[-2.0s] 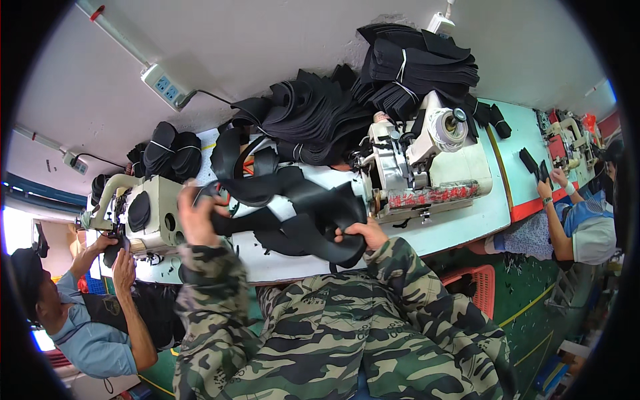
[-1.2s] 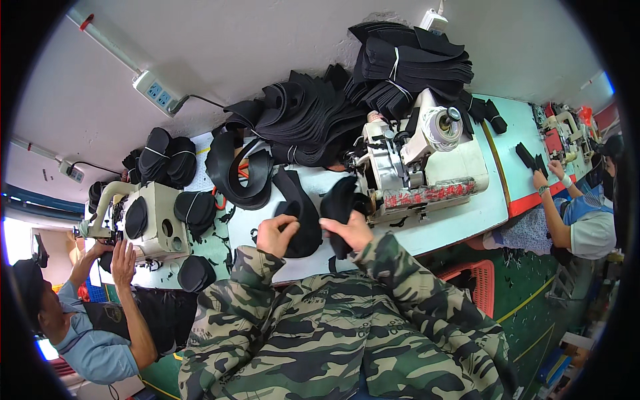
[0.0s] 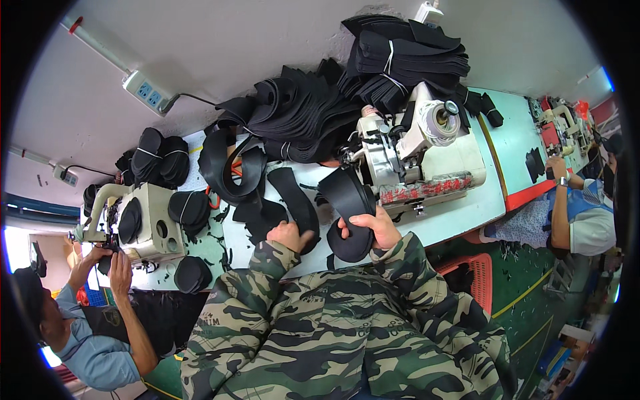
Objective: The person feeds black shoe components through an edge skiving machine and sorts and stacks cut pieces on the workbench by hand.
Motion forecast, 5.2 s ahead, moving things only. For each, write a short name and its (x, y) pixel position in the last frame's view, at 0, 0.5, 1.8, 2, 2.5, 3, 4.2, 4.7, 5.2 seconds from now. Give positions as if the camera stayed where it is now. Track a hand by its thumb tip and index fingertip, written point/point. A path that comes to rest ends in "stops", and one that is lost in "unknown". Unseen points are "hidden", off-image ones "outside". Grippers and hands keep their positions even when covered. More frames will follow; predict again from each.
thick stack of curved black shoe pieces: (348, 210) (335, 211) (343, 219) (342, 217) (327, 226) (346, 221) (348, 226) (353, 212) (322, 219)
small bunch of curved black shoe pieces: (298, 212) (297, 217) (299, 216) (297, 215) (301, 185) stops
curved black shoe piece: hidden hidden hidden hidden hidden (275, 215) (207, 183) (279, 201) (293, 210)
left hand: (308, 233)/(293, 229) (287, 223)/(281, 225) (288, 225)/(285, 227) (287, 224)/(285, 229) (289, 223)/(293, 223) (310, 226)/(295, 215) (242, 202)/(245, 196) (290, 218)/(293, 221) (323, 239)/(317, 233)
right hand: (353, 219)/(344, 214) (321, 219)/(320, 219) (350, 226)/(340, 218) (348, 223)/(339, 216) (328, 229)/(321, 222) (361, 225)/(346, 215) (362, 230)/(346, 218) (362, 224)/(351, 211) (320, 225)/(316, 217)

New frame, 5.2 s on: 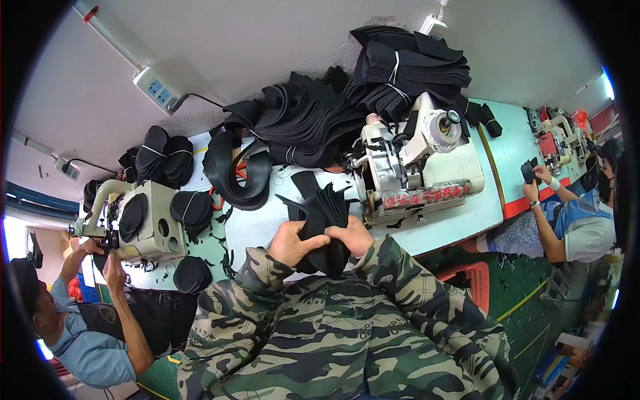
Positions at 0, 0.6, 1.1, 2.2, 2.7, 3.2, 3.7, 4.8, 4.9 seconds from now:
thick stack of curved black shoe pieces: (326, 222) (331, 217) (328, 225) (364, 211) (339, 210) (353, 237) (366, 250) (451, 259) (463, 261)
small bunch of curved black shoe pieces: (306, 188) (306, 188) (306, 188) (297, 206) (297, 231) (260, 182) (228, 162) hidden hidden
left hand: (327, 241)/(320, 236) (315, 244)/(306, 242) (316, 246)/(314, 245) (326, 235)/(319, 228) (295, 227)/(301, 221) (259, 165)/(261, 151) (221, 179)/(200, 174) (439, 284)/(464, 258) (446, 276)/(470, 252)
right hand: (324, 228)/(319, 220) (315, 242)/(325, 215) (322, 244)/(321, 224) (372, 234)/(362, 216) (325, 228)/(327, 210) (358, 257)/(351, 239) (385, 283)/(376, 258) (451, 252)/(434, 256) (464, 254)/(451, 252)

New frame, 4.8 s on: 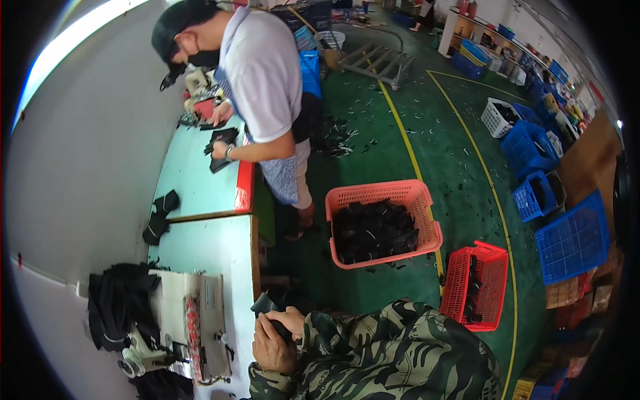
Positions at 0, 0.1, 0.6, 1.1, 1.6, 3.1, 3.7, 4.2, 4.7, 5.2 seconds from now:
thick stack of curved black shoe pieces: (270, 315) (273, 302) (260, 282) (236, 285) (215, 315) outside (215, 389) (220, 374) (229, 366) (226, 362)
left hand: (290, 337)/(261, 315) (281, 331)/(256, 305) (239, 295)/(230, 281) (259, 296)/(201, 270) (226, 322)/(179, 315) (217, 396)/(210, 392) outside/(187, 381) (188, 382)/(195, 364) (203, 372)/(206, 374) (204, 368)/(207, 368)
right hand: (263, 313)/(273, 319) (264, 302)/(266, 308) (248, 288)/(240, 298) (234, 264)/(225, 283) (229, 338)/(225, 338) outside/(201, 390) (215, 382)/(229, 393) (222, 372)/(226, 372) (219, 361)/(230, 363) (220, 363)/(226, 360)

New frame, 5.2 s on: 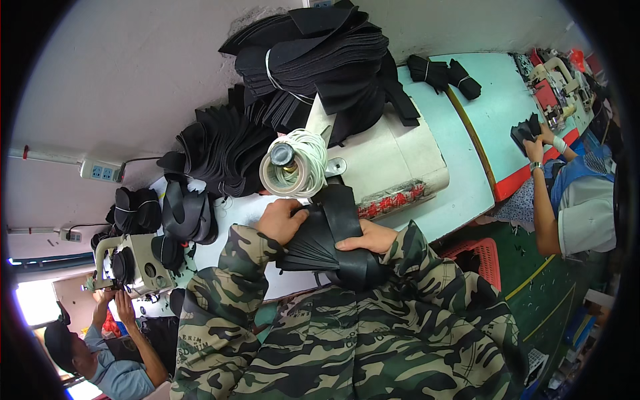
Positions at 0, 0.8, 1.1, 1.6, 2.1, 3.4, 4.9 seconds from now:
thick stack of curved black shoe pieces: (334, 242) (335, 238) (335, 241) (339, 237) (333, 241) (337, 264) (348, 234)
left hand: (306, 213)/(303, 211) (304, 213)/(301, 213) (305, 218)/(305, 220) (310, 205)/(310, 195) (299, 223)/(298, 225) (324, 231)/(328, 227) (312, 208)/(305, 212)
right hand: (339, 246)/(333, 238) (341, 243)/(337, 229) (341, 245)/(339, 230) (342, 242)/(337, 225) (338, 252)/(336, 223) (355, 261)/(336, 240) (355, 247)/(347, 223)

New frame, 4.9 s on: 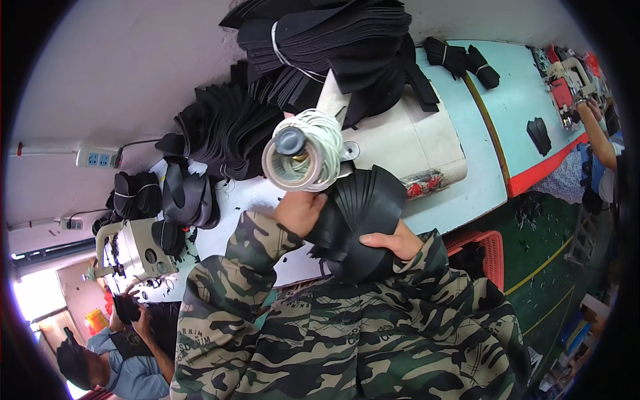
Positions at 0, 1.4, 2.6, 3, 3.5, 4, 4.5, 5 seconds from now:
left hand: (319, 195)/(312, 199) (317, 212)/(316, 220) (315, 206)/(313, 211) (310, 207)/(312, 210) (313, 209)/(313, 203) (312, 201)/(313, 210) (317, 204)/(318, 212) (320, 193)/(312, 197)

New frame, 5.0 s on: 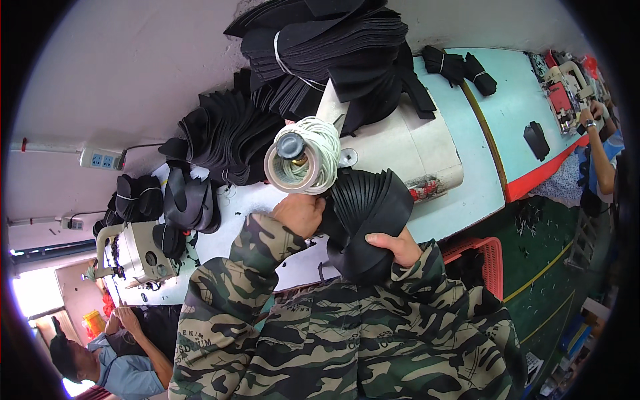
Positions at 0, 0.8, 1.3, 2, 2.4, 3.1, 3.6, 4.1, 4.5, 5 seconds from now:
thick stack of curved black shoe pieces: (364, 222) (229, 249) (251, 239) (264, 244) stops
curved black shoe strip: hidden hidden hidden hidden hidden hidden (275, 224) (334, 222) (348, 203) (342, 201)
left hand: (320, 197)/(313, 202) (294, 290)/(268, 257) (283, 251)/(265, 220) (290, 225)/(274, 203) (277, 170)/(287, 177) (284, 230)/(267, 213) (269, 224)/(264, 218) (308, 221)/(309, 225) (313, 190)/(315, 174) (318, 199)/(312, 208)
right hand: (371, 239)/(365, 215) (254, 240)/(262, 211) (278, 226)/(297, 217) (367, 250)/(370, 244) (370, 227)/(372, 227) (366, 228)/(371, 231) (371, 237)/(377, 233) (367, 219)/(364, 214) (370, 223)/(369, 218) (344, 172)/(347, 154)

